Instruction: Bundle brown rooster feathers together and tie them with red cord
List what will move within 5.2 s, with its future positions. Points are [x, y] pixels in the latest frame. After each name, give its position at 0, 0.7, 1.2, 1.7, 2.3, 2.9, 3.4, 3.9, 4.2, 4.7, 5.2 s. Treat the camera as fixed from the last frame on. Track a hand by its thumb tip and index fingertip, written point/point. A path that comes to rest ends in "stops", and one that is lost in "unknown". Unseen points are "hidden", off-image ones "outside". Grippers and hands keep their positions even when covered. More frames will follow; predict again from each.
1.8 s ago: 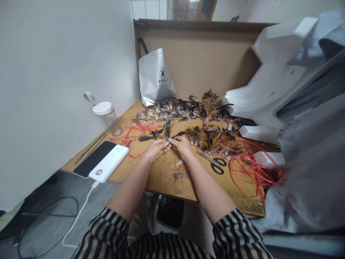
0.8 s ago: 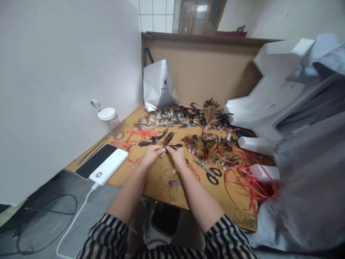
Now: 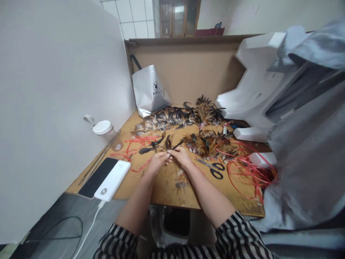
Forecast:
small bunch of brown rooster feathers: [168, 144] [170, 145] [165, 147] [162, 147] [156, 147] stops
left hand: [170, 155]/[171, 156] [171, 156]/[172, 158] [168, 160]/[168, 163] [168, 159]/[167, 159] [162, 156]/[162, 155] stops
right hand: [168, 151]/[172, 154] [168, 152]/[172, 155] [166, 156]/[168, 159] [165, 156]/[167, 156] [164, 160]/[162, 156] [165, 159]/[164, 156] [165, 157]/[162, 159] [164, 157]/[163, 159] [165, 157]/[163, 159] [163, 159]/[161, 159] [162, 161]/[161, 160]

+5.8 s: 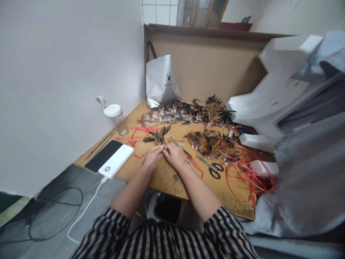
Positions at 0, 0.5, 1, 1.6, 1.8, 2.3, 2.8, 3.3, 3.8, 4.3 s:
left hand: [164, 147]/[165, 146] [164, 147]/[164, 147] [168, 151]/[169, 152] [164, 144]/[165, 144] [163, 143]/[163, 143] [164, 145]/[164, 144] [166, 147]/[166, 147] [168, 148]/[168, 148] [166, 150]/[167, 150] [162, 147]/[162, 146]
right hand: [164, 150]/[165, 150] [167, 148]/[166, 147] [167, 147]/[168, 150] [184, 142]/[183, 143] [176, 144]/[177, 145] [176, 145]/[175, 147] [173, 144]/[173, 145] [171, 144]/[171, 145] [170, 148]/[168, 145] [176, 143]/[176, 143]

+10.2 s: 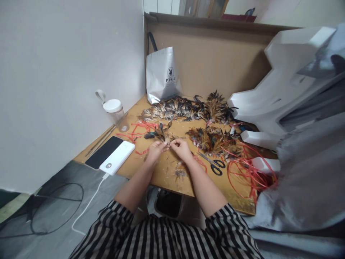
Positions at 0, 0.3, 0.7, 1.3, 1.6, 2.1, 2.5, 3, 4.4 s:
left hand: [168, 143]/[166, 145] [168, 143]/[167, 145] [169, 143]/[167, 146] [170, 144]/[169, 146] [170, 144]/[169, 146] [170, 144]/[168, 146] [170, 145]/[168, 146] [170, 145]/[169, 146] [172, 148]/[171, 150]

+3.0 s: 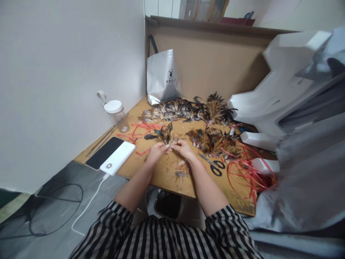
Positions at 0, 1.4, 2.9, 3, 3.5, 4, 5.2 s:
right hand: [171, 146]/[172, 146] [171, 145]/[174, 147] [171, 144]/[173, 145] [170, 144]/[171, 143] [168, 148]/[167, 143] [172, 144]/[173, 141] [177, 142]/[177, 143]

